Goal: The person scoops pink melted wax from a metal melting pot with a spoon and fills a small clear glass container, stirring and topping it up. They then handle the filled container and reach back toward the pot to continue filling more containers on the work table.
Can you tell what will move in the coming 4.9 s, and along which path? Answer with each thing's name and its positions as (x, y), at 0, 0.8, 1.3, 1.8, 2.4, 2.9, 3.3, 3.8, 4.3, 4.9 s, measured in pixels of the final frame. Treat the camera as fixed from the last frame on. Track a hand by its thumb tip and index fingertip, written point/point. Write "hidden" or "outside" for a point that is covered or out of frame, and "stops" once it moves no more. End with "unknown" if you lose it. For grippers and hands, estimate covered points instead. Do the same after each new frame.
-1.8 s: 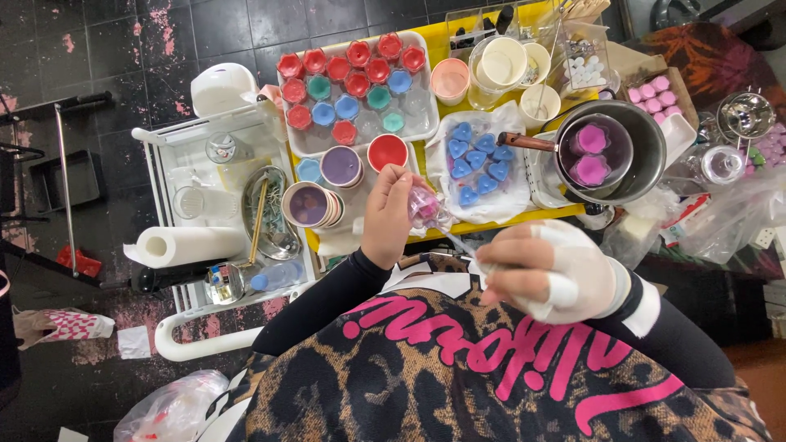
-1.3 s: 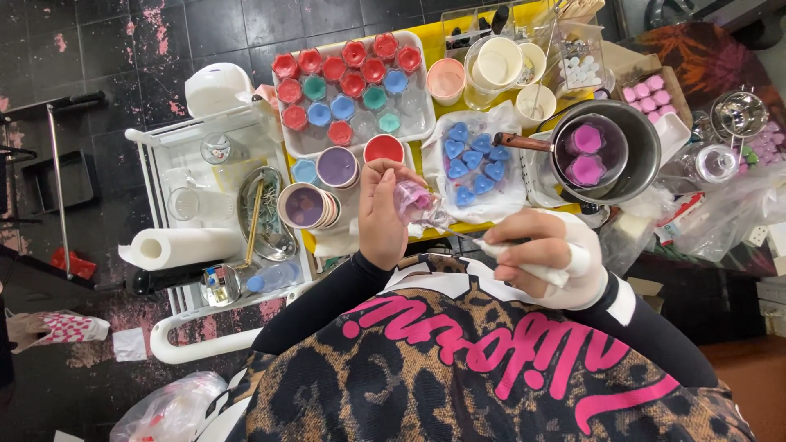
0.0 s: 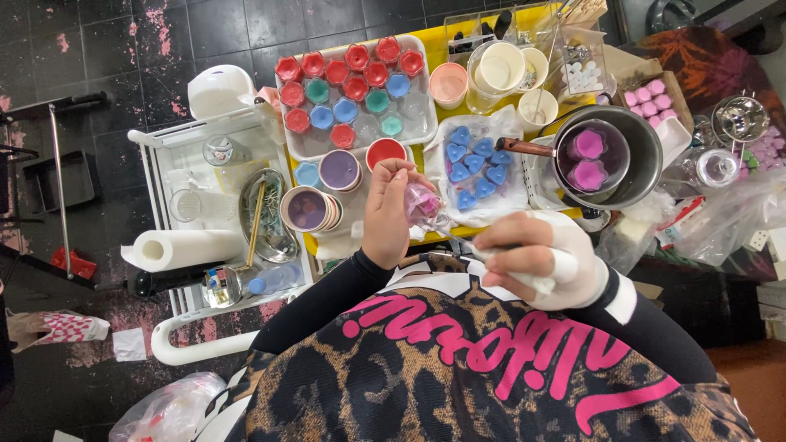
small clear container with pink wax: (421, 203) (417, 203) (417, 204) (417, 205) (419, 204) (417, 201) (408, 198) (406, 199) (410, 199) (402, 198)
metal spoon with tissue-wrapped handle: (478, 252) (461, 239) (449, 242) (438, 254) (450, 254) (471, 254) (456, 239) (464, 246) (462, 231) (475, 241)
left hand: (401, 174)/(409, 168) (400, 164)/(420, 179) (401, 163)/(408, 166) (401, 161)/(403, 164) (401, 159)/(403, 161) (400, 157)/(403, 161) (370, 161)/(394, 156) (364, 163)/(388, 157) (370, 164)/(394, 159) (360, 161)/(384, 154)
right hand: (482, 281)/(493, 263) (453, 269)/(466, 253) (444, 269)/(455, 254) (457, 295)/(445, 281) (457, 296)/(462, 278) (470, 293)/(486, 273) (451, 262)/(466, 247) (462, 272)/(481, 255) (453, 257)/(471, 237) (477, 262)/(497, 244)

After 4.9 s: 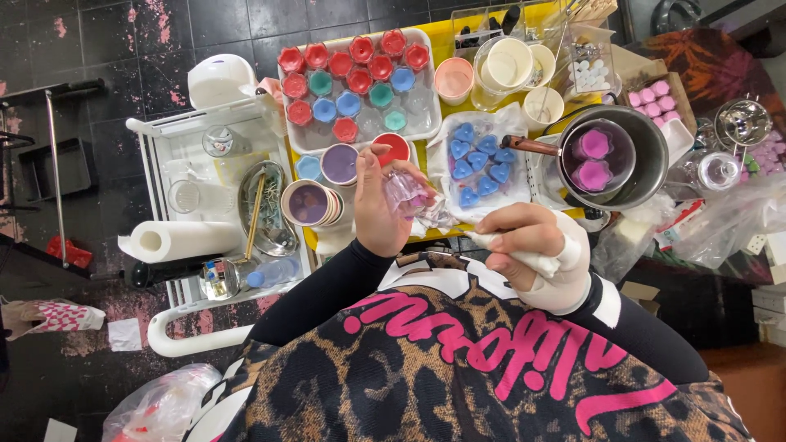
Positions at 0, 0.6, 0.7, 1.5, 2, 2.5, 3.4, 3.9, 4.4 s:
metal spoon with tissue-wrapped handle: (480, 239) (471, 230) (477, 235) (475, 227) (470, 227) (460, 226) (470, 242) (465, 226) (445, 228)
left hand: (364, 155)/(388, 149) (358, 162)/(379, 152) (354, 161)/(376, 152) (355, 164)/(378, 157) (353, 164)/(379, 155) (349, 165)/(374, 156) (363, 161)/(389, 157) (384, 159)/(400, 162) (381, 154)/(405, 163)
right hand: (482, 261)/(503, 243) (471, 253)/(489, 235) (479, 257)/(497, 240) (476, 249)/(494, 233) (471, 247)/(488, 232) (461, 248)/(476, 232) (472, 274)/(483, 255) (458, 251)/(477, 235) (435, 252)/(449, 238)

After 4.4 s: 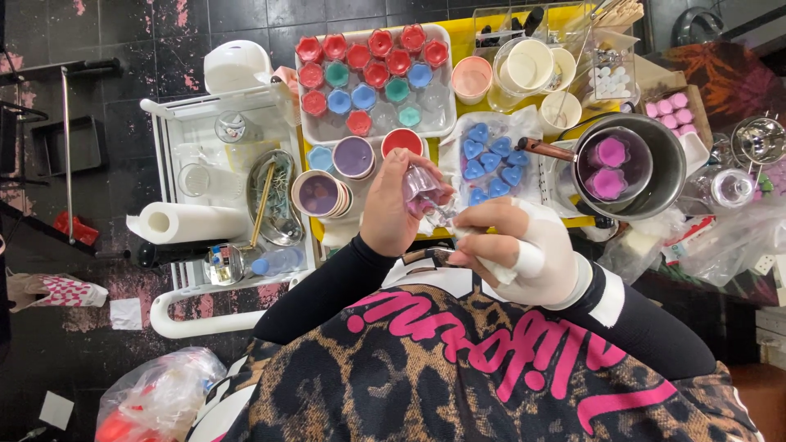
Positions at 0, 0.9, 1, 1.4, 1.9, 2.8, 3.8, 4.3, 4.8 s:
metal spoon with tissue-wrapped handle: (461, 232) (455, 239) (455, 247) (451, 241) (471, 227) (476, 243) (486, 223) (480, 234) (463, 237)
right hand: (449, 256)/(465, 243) (454, 270)/(459, 255) (468, 285)/(461, 267) (462, 280)/(455, 262) (462, 252)/(478, 238) (470, 267)/(486, 252) (473, 242)/(495, 227) (474, 254)/(493, 242) (453, 265)/(468, 248)

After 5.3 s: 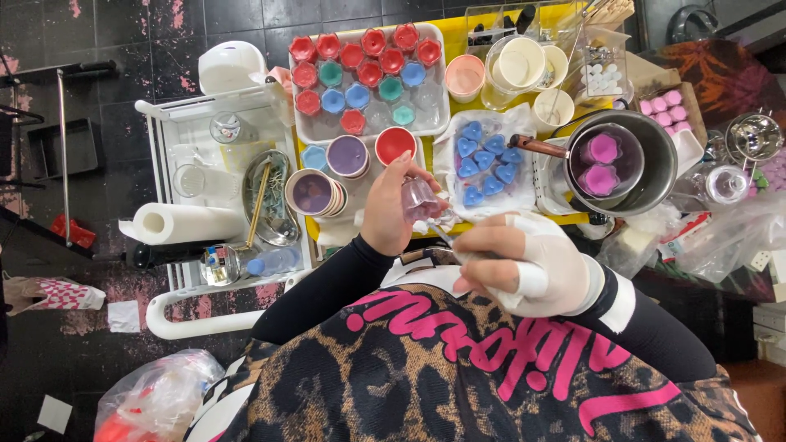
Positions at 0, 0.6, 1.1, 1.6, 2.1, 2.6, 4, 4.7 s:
small clear container with pink wax: (419, 199) (421, 195) (430, 195) (436, 200) (433, 199) (426, 190) (422, 183) (422, 179)
metal spoon with tissue-wrapped handle: (458, 249) (478, 244) (464, 234) (469, 236) (474, 258) (483, 230) (496, 215) (516, 220)
left hand: (401, 156)/(420, 176) (401, 165)/(424, 167) (415, 160)/(434, 167) (418, 162)/(441, 177) (414, 160)/(437, 171) (402, 155)/(428, 165) (392, 152)/(420, 156) (392, 149)/(419, 153)
right hand: (457, 289)/(467, 271) (470, 269)/(488, 254) (453, 258)/(468, 248) (460, 264)/(475, 251) (471, 288)/(481, 271) (475, 250)/(496, 236) (491, 232)/(511, 220) (523, 234)/(539, 222)

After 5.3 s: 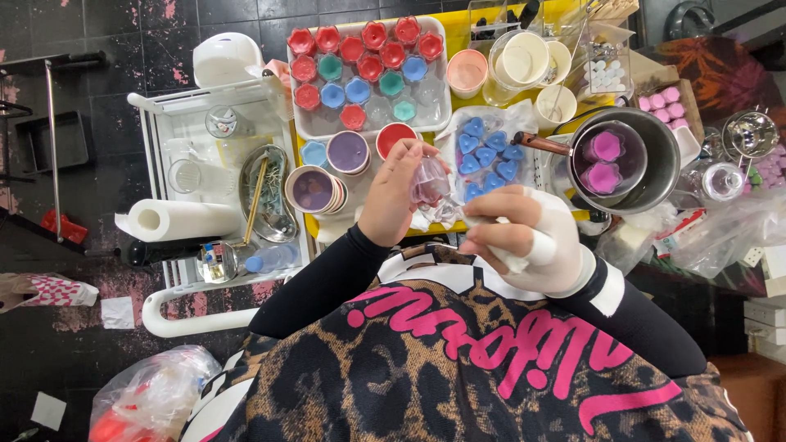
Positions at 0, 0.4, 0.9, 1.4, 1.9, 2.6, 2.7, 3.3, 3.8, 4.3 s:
metal spoon with tissue-wrapped handle: (473, 221) (478, 242) (480, 231) (489, 219) (490, 223) (491, 236) (495, 230) (495, 232) (488, 237) (487, 239)
right hand: (460, 242)/(476, 232) (472, 272)/(489, 254) (474, 256)/(494, 242) (478, 238)/(499, 222) (480, 243)/(504, 227) (486, 260)/(506, 242) (489, 252)/(514, 238) (491, 254)/(514, 239) (482, 264)/(502, 248) (481, 268)/(500, 250)

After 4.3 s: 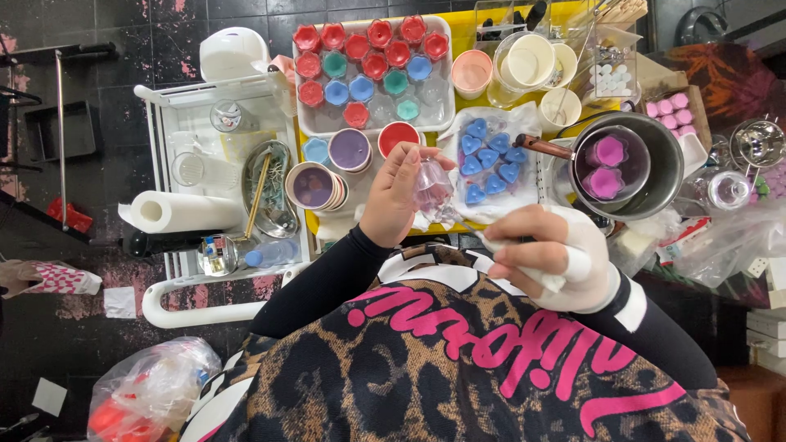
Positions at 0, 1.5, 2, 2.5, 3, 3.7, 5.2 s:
metal spoon with tissue-wrapped handle: (491, 242) (490, 226) (500, 237) (499, 238) (496, 231) (502, 225) (505, 223)
right hand: (485, 270)/(504, 253) (480, 250)/(499, 239) (494, 262)/(515, 247) (493, 261)/(514, 244) (489, 254)/(509, 238) (499, 232)/(523, 228) (498, 239)/(524, 229)

